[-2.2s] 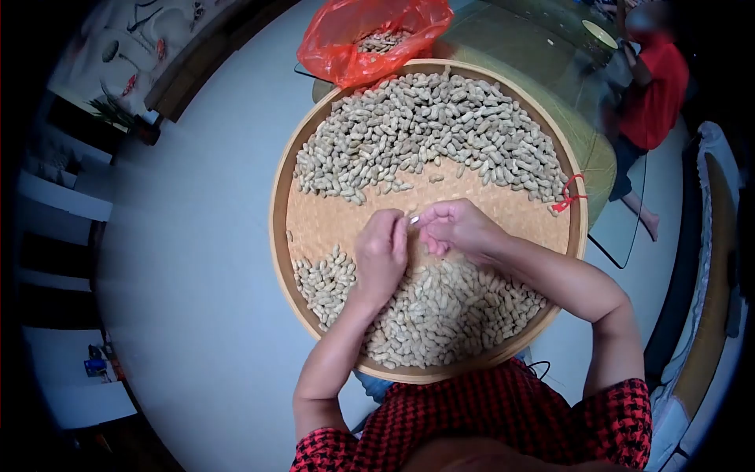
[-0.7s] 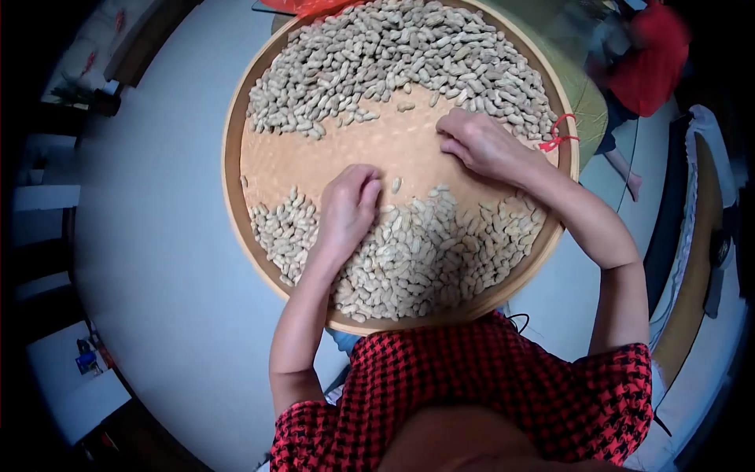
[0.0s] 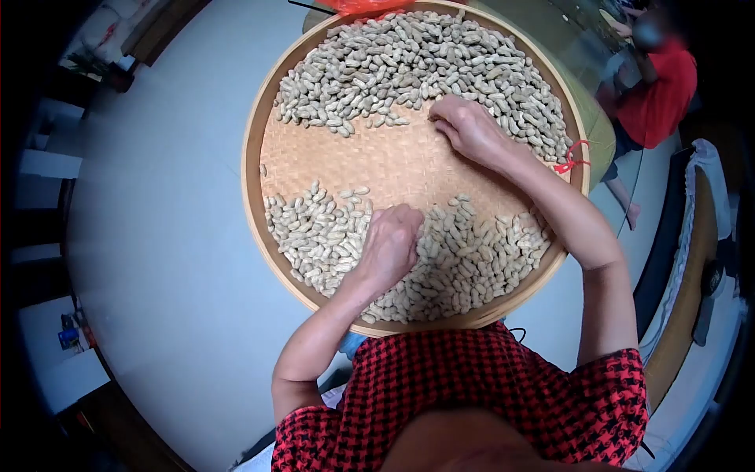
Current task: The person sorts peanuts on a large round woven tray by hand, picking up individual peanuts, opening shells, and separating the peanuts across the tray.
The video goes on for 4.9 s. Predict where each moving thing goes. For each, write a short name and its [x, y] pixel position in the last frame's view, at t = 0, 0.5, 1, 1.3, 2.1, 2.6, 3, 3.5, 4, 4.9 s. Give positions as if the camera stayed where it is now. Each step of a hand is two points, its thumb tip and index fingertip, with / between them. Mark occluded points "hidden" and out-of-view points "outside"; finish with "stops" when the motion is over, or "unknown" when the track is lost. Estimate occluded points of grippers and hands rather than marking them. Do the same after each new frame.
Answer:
peanut pod: hidden [414, 168] [413, 164] [415, 167] [408, 164] [400, 158] [406, 159] [415, 157] [415, 160] hidden
left hand: [412, 229]/[415, 225] [414, 180]/[416, 189] [416, 174]/[413, 176] [418, 177]/[412, 177] [388, 160]/[407, 174] [395, 164]/[406, 170] [402, 167]/[411, 178] [411, 166]/[410, 158] [412, 168]/[411, 156] [391, 28]/[395, 26]
right hand: [437, 130]/[437, 125] [422, 166]/[415, 154] [419, 169]/[411, 167] [420, 170]/[414, 169] [418, 167]/[405, 161] [410, 161]/[406, 153] [408, 158]/[406, 165] [420, 161]/[410, 154] [420, 163]/[413, 157] [442, 128]/[434, 120]

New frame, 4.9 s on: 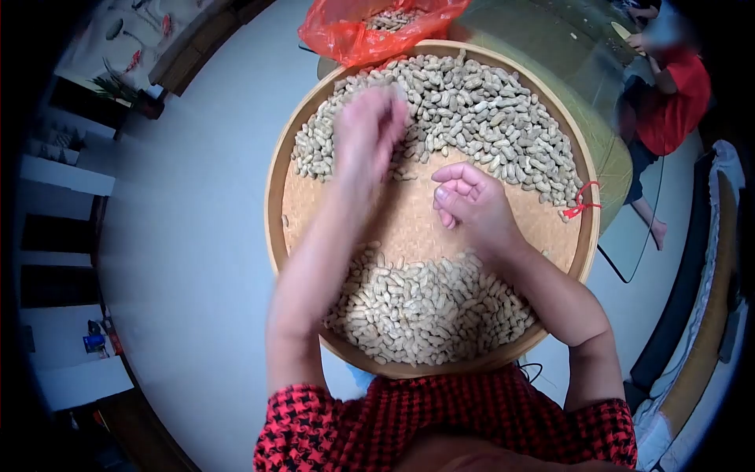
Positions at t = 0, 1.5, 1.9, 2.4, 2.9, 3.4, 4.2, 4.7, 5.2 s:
peanut pod: hidden hidden hidden hidden hidden [490, 139] [441, 177] [445, 179] [431, 184]
left hand: [384, 89]/[389, 86] [423, 176]/[421, 166] [439, 188]/[438, 191] [422, 179]/[435, 189] [428, 184]/[433, 186] [410, 181]/[413, 176] [441, 183]/[434, 177] [439, 185]/[433, 188] [417, 176]/[423, 186]
right hand: [437, 194]/[431, 184] [443, 181]/[437, 172] [442, 184]/[436, 182] [446, 183]/[437, 175] [443, 178]/[436, 175] [488, 147]/[478, 138] [450, 173]/[444, 173] [443, 184]/[437, 186] [444, 181]/[433, 179]

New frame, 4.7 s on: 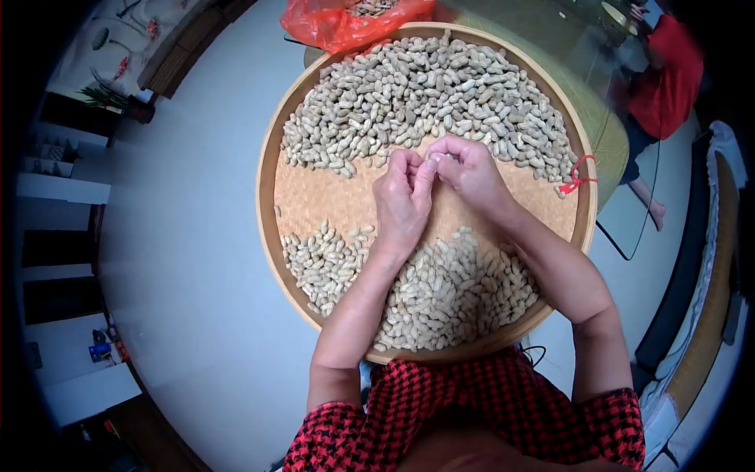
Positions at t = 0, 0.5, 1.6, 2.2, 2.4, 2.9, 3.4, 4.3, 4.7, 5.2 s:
peanut pod: [434, 157] [420, 163] hidden hidden hidden hidden hidden hidden hidden hidden
peanut pod: hidden hidden hidden [392, 202] [379, 199] [374, 201] [372, 201] [366, 200] [387, 205] [392, 227]
left hand: [427, 163]/[423, 167] [404, 156]/[412, 165] [373, 209]/[378, 200] [386, 209]/[388, 202] [377, 206]/[386, 204] [373, 209]/[373, 214] [374, 211]/[372, 217] [350, 195]/[370, 205] [376, 264]/[372, 262] [388, 279]/[390, 272]
right hand: [432, 162]/[427, 165] [432, 159]/[421, 158] [406, 134]/[410, 125] [390, 197]/[390, 194] [383, 201]/[379, 194] [375, 202]/[370, 198] [374, 199]/[368, 201] [368, 201]/[363, 194] [386, 205]/[387, 202] [390, 224]/[392, 223]

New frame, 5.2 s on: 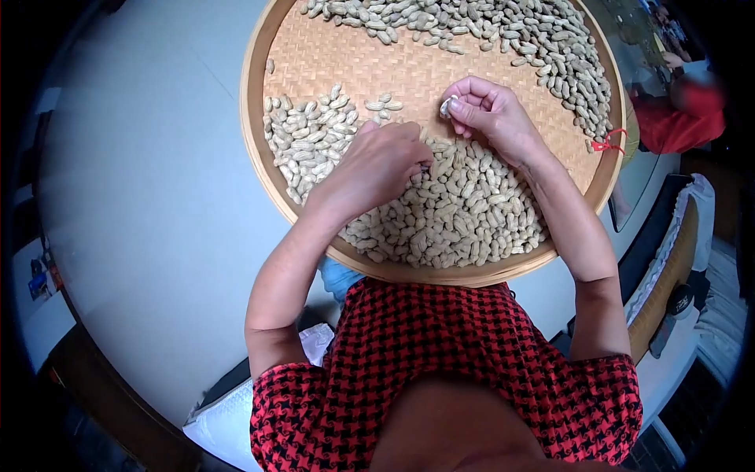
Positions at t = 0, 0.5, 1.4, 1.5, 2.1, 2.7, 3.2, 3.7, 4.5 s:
left hand: [418, 170]/[422, 162] [419, 166]/[422, 165] [400, 191]/[396, 189] [398, 194]/[397, 189] [416, 182]/[418, 177] [406, 157]/[406, 157] [410, 169]/[406, 160] [391, 162]/[390, 158] [374, 130]/[371, 131]

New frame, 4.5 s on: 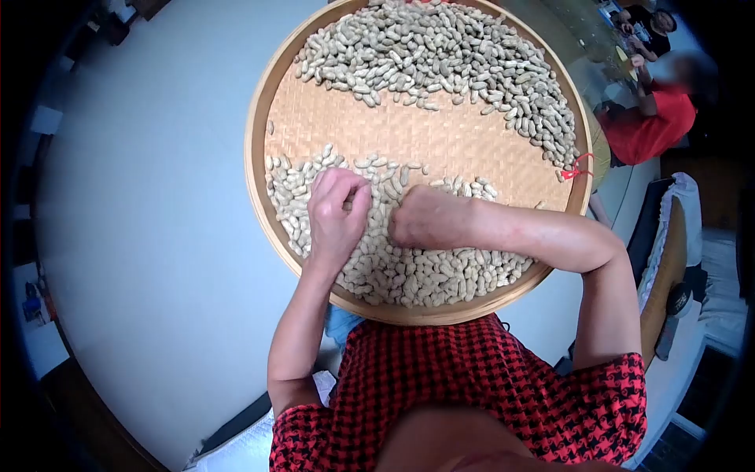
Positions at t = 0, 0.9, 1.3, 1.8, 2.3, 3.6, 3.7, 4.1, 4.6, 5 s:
peanut pod: hidden hidden hidden hidden hidden hidden hidden [395, 104] [405, 135] [408, 135]
left hand: [365, 187]/[363, 188] [446, 162]/[447, 155] [448, 164]/[451, 160] [438, 166]/[440, 163] [406, 150]/[407, 146] [389, 134]/[393, 132] [374, 131]/[377, 126] [369, 132]/[373, 125] [397, 137]/[399, 128] [403, 141]/[402, 130]
right hand: [410, 231]/[413, 229] [453, 162]/[437, 160] [549, 87]/[545, 80] [558, 57]/[554, 52] [481, 116]/[484, 110] outside [429, 47]/[424, 35] [406, 102]/[404, 95] [414, 144]/[407, 125] [421, 136]/[412, 129]

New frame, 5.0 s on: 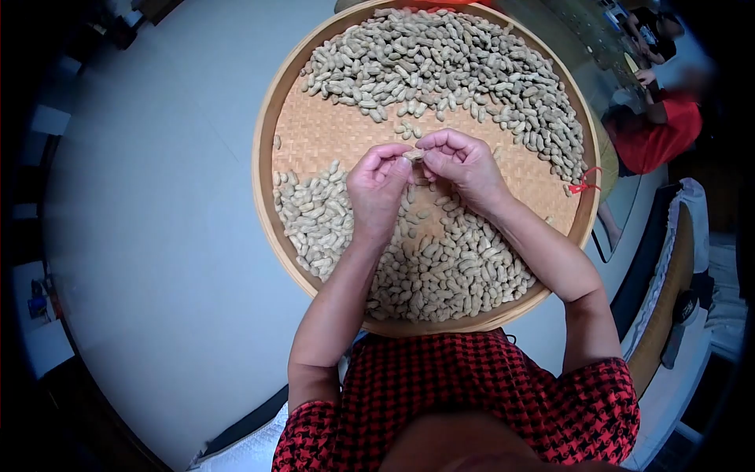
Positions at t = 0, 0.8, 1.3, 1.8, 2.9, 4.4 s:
peanut pod: [414, 155] [418, 165] [428, 178] hidden hidden hidden
left hand: [409, 160]/[408, 149] [415, 163]/[416, 144] [409, 156]/[412, 147] [391, 150]/[393, 142] [427, 168]/[431, 170] [421, 159]/[433, 175]
right hand: [427, 155]/[418, 147] [420, 171]/[410, 168] [428, 175]/[425, 183] outside [435, 176]/[435, 176] [444, 161]/[438, 154]

